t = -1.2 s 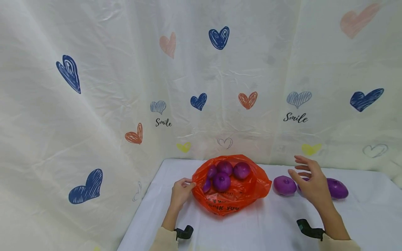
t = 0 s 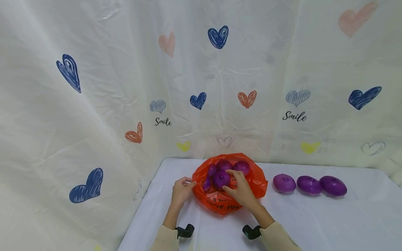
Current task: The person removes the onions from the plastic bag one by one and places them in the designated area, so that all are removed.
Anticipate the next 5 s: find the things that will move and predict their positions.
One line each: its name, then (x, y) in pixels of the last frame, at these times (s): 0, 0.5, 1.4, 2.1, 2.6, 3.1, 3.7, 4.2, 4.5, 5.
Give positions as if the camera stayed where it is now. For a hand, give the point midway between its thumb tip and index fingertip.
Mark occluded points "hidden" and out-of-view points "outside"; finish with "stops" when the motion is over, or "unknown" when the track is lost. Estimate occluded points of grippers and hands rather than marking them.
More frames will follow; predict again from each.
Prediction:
purple onion: (221, 181) (222, 180) (222, 181) (222, 172) (230, 169) (250, 169) (279, 175) (289, 184) (289, 191) (287, 196)
right hand: (230, 180) (227, 179) (226, 181) (226, 174) (236, 171) (257, 170) (286, 176) (297, 185) (296, 192) (294, 198)

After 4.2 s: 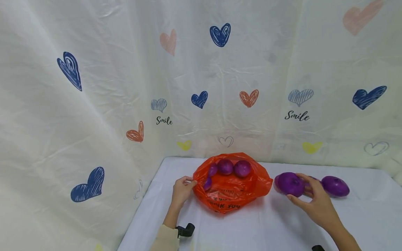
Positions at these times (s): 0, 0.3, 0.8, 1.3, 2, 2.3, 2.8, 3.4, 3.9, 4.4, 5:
purple onion: (291, 184) (291, 192) (288, 197) (289, 200) stops
right hand: (299, 186) (297, 192) (295, 198) (296, 201) (298, 201) (298, 201) (299, 200) (302, 186) (266, 171) (227, 176) (214, 182)

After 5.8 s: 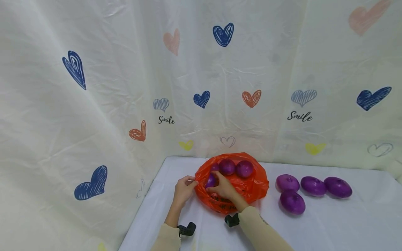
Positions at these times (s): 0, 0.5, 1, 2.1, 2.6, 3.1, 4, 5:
purple onion: (211, 181) (214, 182) (221, 179) (248, 172) (273, 174) (301, 181) (316, 192) (319, 202)
right hand: (214, 181) (218, 181) (228, 179) (257, 174) (283, 176) (311, 183) (329, 193) (330, 203)

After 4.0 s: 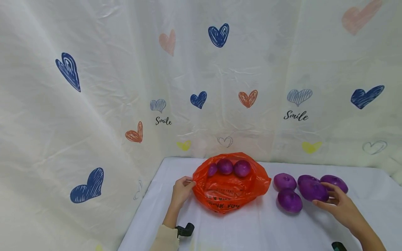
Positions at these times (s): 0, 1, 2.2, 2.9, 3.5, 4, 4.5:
purple onion: (313, 190) (315, 200) stops
right hand: (325, 191) (326, 201) (327, 201) (328, 201) (327, 187) (279, 188) (238, 183)

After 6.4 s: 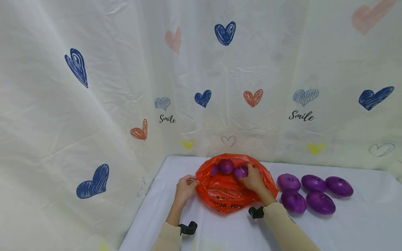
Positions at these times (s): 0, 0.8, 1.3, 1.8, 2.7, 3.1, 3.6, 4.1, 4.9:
purple onion: (241, 172) (234, 179) (232, 177) (235, 175) (258, 173) (275, 175) (298, 180) (315, 181) (339, 189)
right hand: (248, 172) (238, 179) (235, 177) (240, 176) (265, 175) (283, 176) (308, 181) (324, 182) (350, 185)

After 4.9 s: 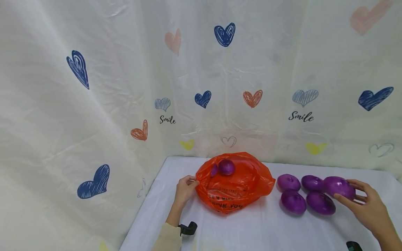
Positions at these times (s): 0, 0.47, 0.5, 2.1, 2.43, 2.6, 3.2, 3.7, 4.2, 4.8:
purple onion: (339, 189) (342, 193) (342, 193) (348, 205) stops
right hand: (349, 186) (354, 191) (354, 191) (357, 199) unknown

